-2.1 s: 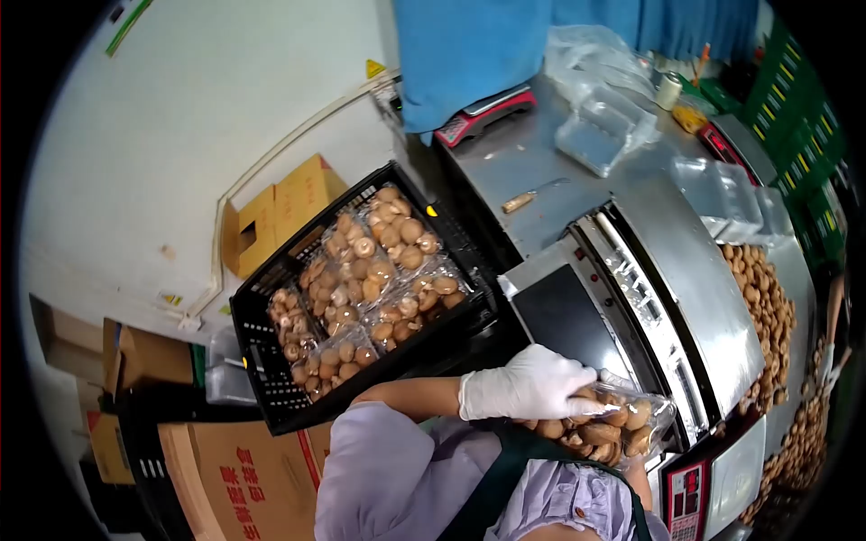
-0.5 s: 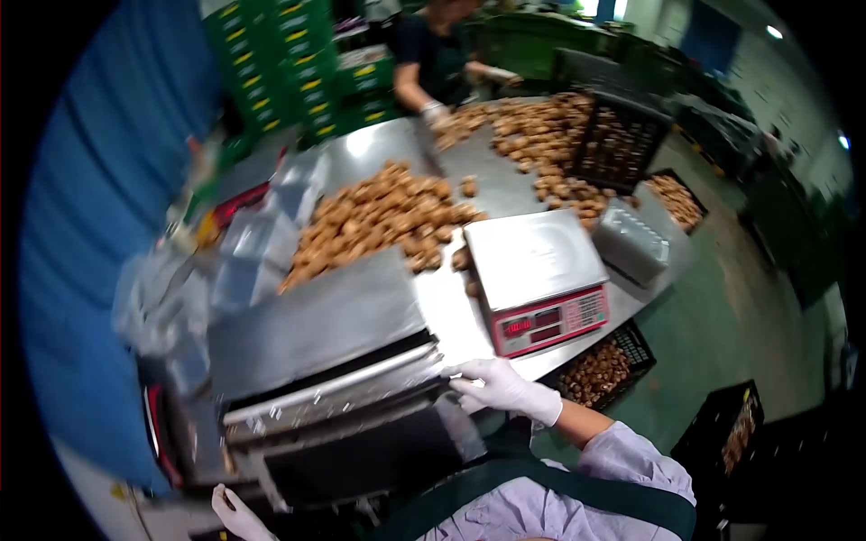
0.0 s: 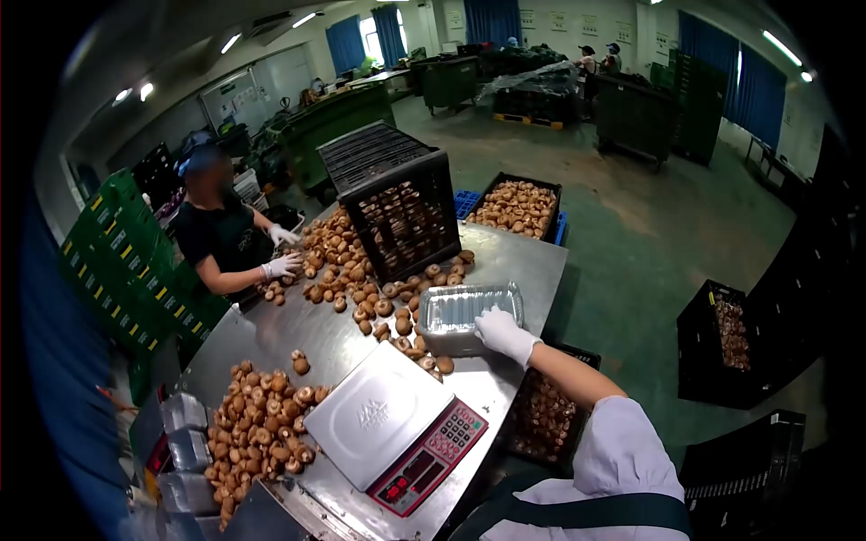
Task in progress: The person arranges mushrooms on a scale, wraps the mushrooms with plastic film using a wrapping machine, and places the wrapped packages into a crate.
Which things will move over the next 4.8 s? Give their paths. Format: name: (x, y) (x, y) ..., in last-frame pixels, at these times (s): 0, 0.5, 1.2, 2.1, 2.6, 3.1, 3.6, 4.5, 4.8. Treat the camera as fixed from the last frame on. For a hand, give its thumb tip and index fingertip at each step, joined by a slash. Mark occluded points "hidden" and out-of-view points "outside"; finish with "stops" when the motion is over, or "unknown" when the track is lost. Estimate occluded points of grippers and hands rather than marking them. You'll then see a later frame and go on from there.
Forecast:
clear plastic tray: (443, 346) (469, 306) (368, 416) (387, 430) stops
handful of brown mushrooms: hidden hidden hidden (292, 426) (290, 419) (264, 407) (366, 419) (351, 427) (344, 425)

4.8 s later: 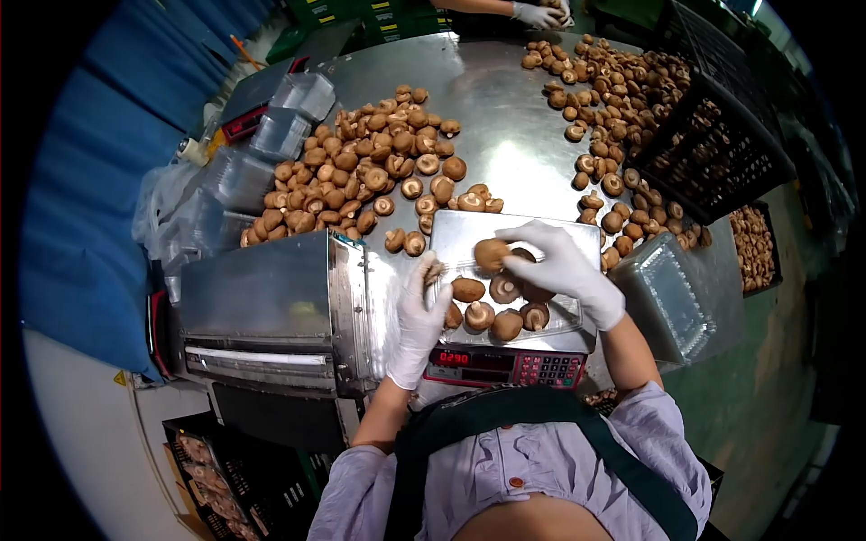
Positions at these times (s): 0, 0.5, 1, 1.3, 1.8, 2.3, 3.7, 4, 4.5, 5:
small brown mushroom: (414, 243) (415, 244) (397, 249) (451, 277) (499, 311) (499, 311) hidden hidden hidden hidden
round brown mushroom: (395, 241) (391, 250) (388, 258) (433, 265) (449, 269) (397, 283) (495, 303) stops
left hand: (448, 287)/(432, 256) (420, 260)/(410, 225) (402, 259)/(388, 239) (455, 287)/(450, 260) (453, 300)/(452, 251) (405, 284)/(394, 262) (492, 323)/(489, 276) (393, 275)/(383, 254) (430, 304)/(419, 273) (461, 321)/(448, 296)
right hand: (510, 261)/(501, 237) (649, 391)/(648, 374) (527, 276)/(529, 240) (534, 266)/(532, 241) (585, 311)/(589, 297) (556, 320)/(565, 293) (571, 306)/(575, 284) (642, 396)/(643, 376) (606, 322)/(609, 306) (547, 301)/(555, 270)

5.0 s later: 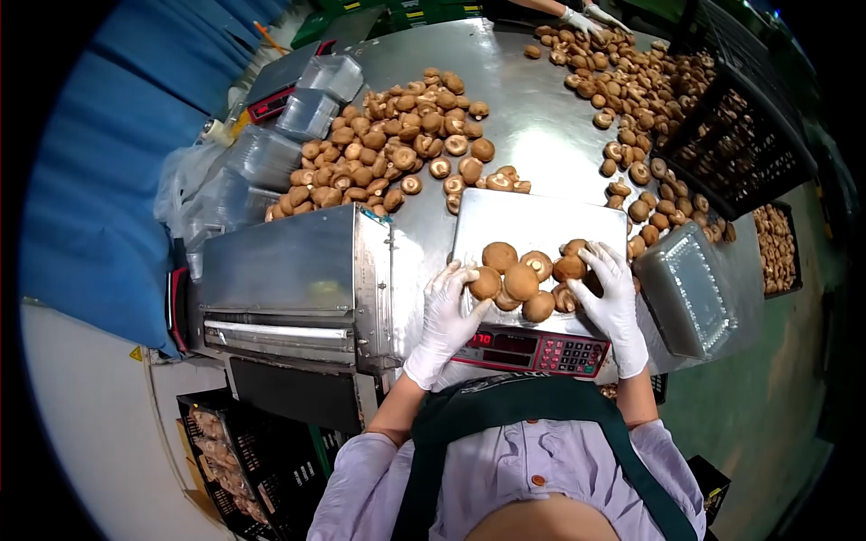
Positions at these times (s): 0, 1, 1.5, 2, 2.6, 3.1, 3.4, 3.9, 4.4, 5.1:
round brown mushroom: (521, 281) (521, 281) (521, 281) (521, 281) (521, 281) (521, 281) (521, 281) (521, 281) (521, 281) (483, 283)
left hand: (486, 299)/(474, 273) (410, 205)/(402, 197) (552, 264)/(556, 230) (574, 312)/(588, 255) (578, 320)/(592, 251) (560, 302)/(582, 258) (565, 293)/(581, 263) (518, 241)/(524, 208) (435, 271)/(428, 257) (444, 277)/(445, 260)
right hand: (572, 283)/(582, 252) (615, 282)/(625, 257) (598, 282)/(609, 255) (583, 308)/(587, 273) (601, 318)/(611, 286) (594, 306)/(597, 287) (595, 308)/(598, 291) (643, 288)/(644, 270) (627, 260)/(627, 243) (595, 284)/(594, 291)

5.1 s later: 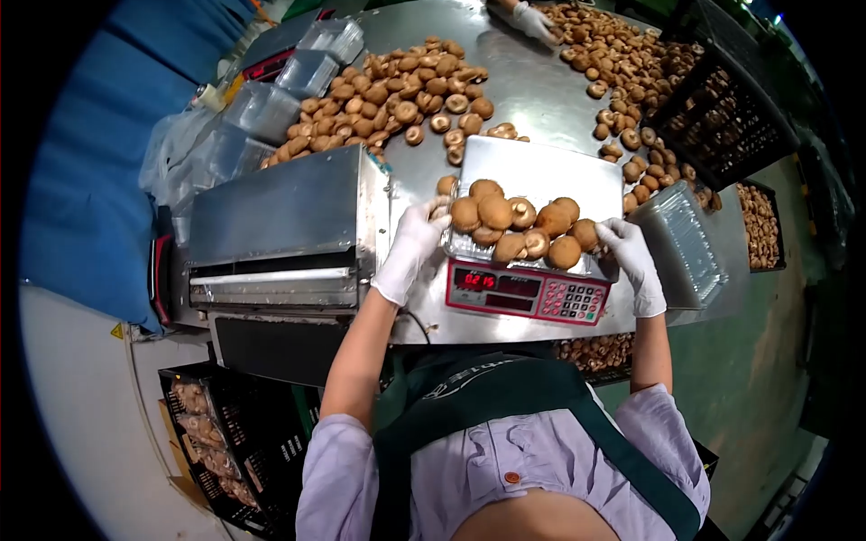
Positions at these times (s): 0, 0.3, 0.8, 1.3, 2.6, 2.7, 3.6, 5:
clear plastic tray: (522, 233) (438, 220) (264, 223) (255, 220) (255, 220) (255, 220) (261, 221) (306, 383)
handful of brown mushrooms: (520, 225) (437, 214) (262, 221) (255, 218) (255, 218) (255, 218) (260, 219) (305, 384)
sheet of clear plastic film: hidden hidden (312, 275) (312, 275) (299, 269) (287, 296) (295, 217) (325, 367)
round brown mushroom: (495, 212) (400, 201) hidden hidden hidden hidden hidden hidden
left hand: (449, 217)/(449, 202) (352, 207)/(355, 187) (217, 229)/(222, 218) (201, 244)/(202, 229) (197, 300)/(200, 296) (180, 322)/(187, 326) (203, 223)/(223, 223) (239, 374)/(240, 382)
right hand: (596, 226)/(595, 236) (541, 215)/(540, 237) (291, 201)/(306, 223) (273, 224)/(295, 224) (313, 308)/(314, 305) (291, 353)/(293, 351) (252, 198)/(274, 198) (353, 390)/(369, 392)

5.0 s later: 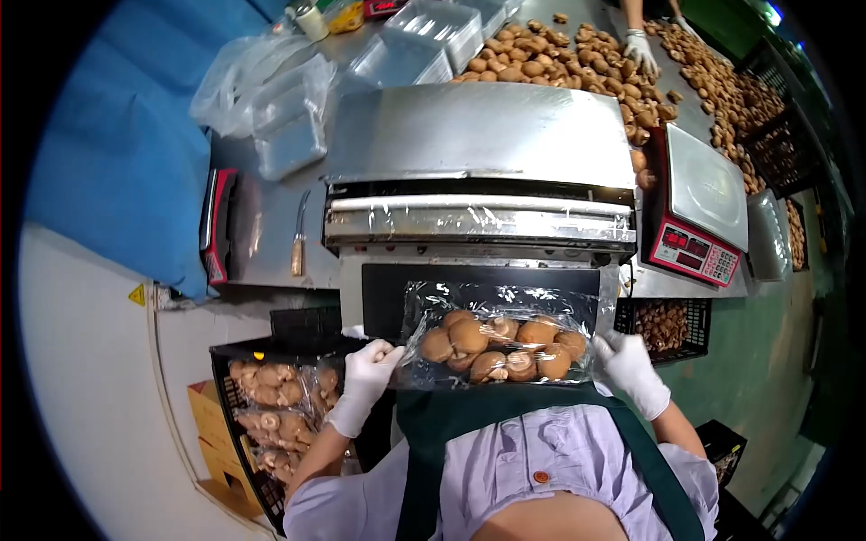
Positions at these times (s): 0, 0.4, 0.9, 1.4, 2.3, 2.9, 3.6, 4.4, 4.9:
clear plastic tray: (501, 349) (540, 340) (555, 389) (540, 378) (304, 513) (288, 483) hidden hidden hidden
handful of brown mushrooms: (501, 349) (540, 341) (555, 392) (541, 380) (304, 515) (288, 483) hidden hidden hidden
sheet of clear plastic film: (501, 331) (535, 327) (547, 378) (529, 374) (304, 512) (288, 483) hidden hidden hidden
single brown mushroom: hidden hidden hidden hidden hidden hidden (618, 291) (711, 153) (704, 132)
left hand: (397, 345)/(392, 357) (499, 367)/(512, 351) (543, 411)/(564, 405) (494, 377)/(514, 365) (311, 535)/(315, 523) (292, 516)/(287, 517) (442, 215)/(448, 205) (683, 219)/(682, 209) (632, 171)/(616, 160)
right hand: (595, 341)/(601, 345) (573, 336)/(564, 338) (698, 281)/(665, 296) (526, 381)/(512, 381) (441, 374)/(445, 386) (462, 365)/(458, 371) (618, 312)/(627, 290) (733, 182)/(718, 155) (763, 239)/(766, 236)

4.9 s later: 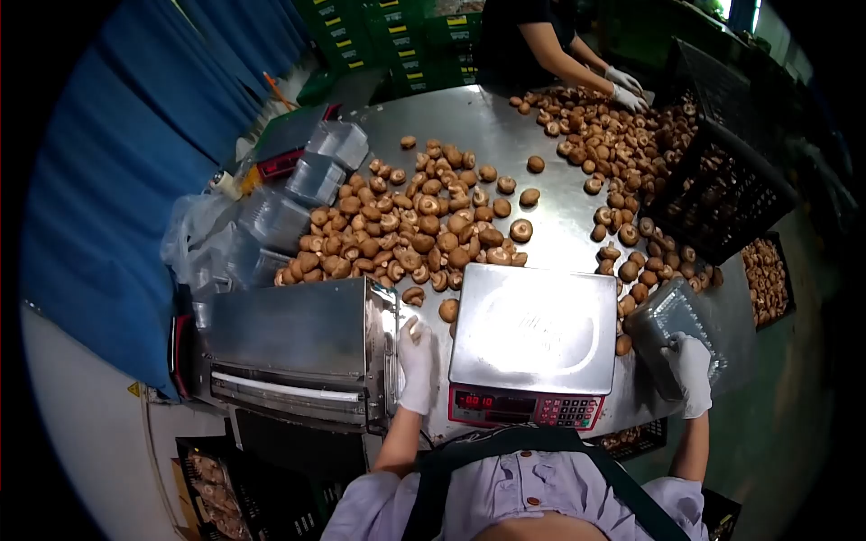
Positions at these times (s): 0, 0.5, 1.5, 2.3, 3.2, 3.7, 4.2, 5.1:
clear plastic tray: (677, 334) (677, 334) (530, 340) stops
handful of brown mushrooms: hidden (468, 251) (468, 251) (471, 241) (500, 242) (531, 327) (529, 331) (510, 335)
left hand: (426, 330)/(415, 320) (431, 334)/(427, 326) (401, 285)/(417, 286) (442, 216)/(449, 221) (509, 260)/(491, 232) (524, 362)/(513, 327) (494, 360)/(482, 331) (500, 357)/(493, 341)
right hand: (662, 355)/(670, 348) (677, 349)/(676, 344) (543, 225)/(546, 220) (473, 246)/(475, 211) (522, 271)/(512, 211) (548, 353)/(559, 305) (564, 360)/(594, 301) (523, 339)/(526, 286)

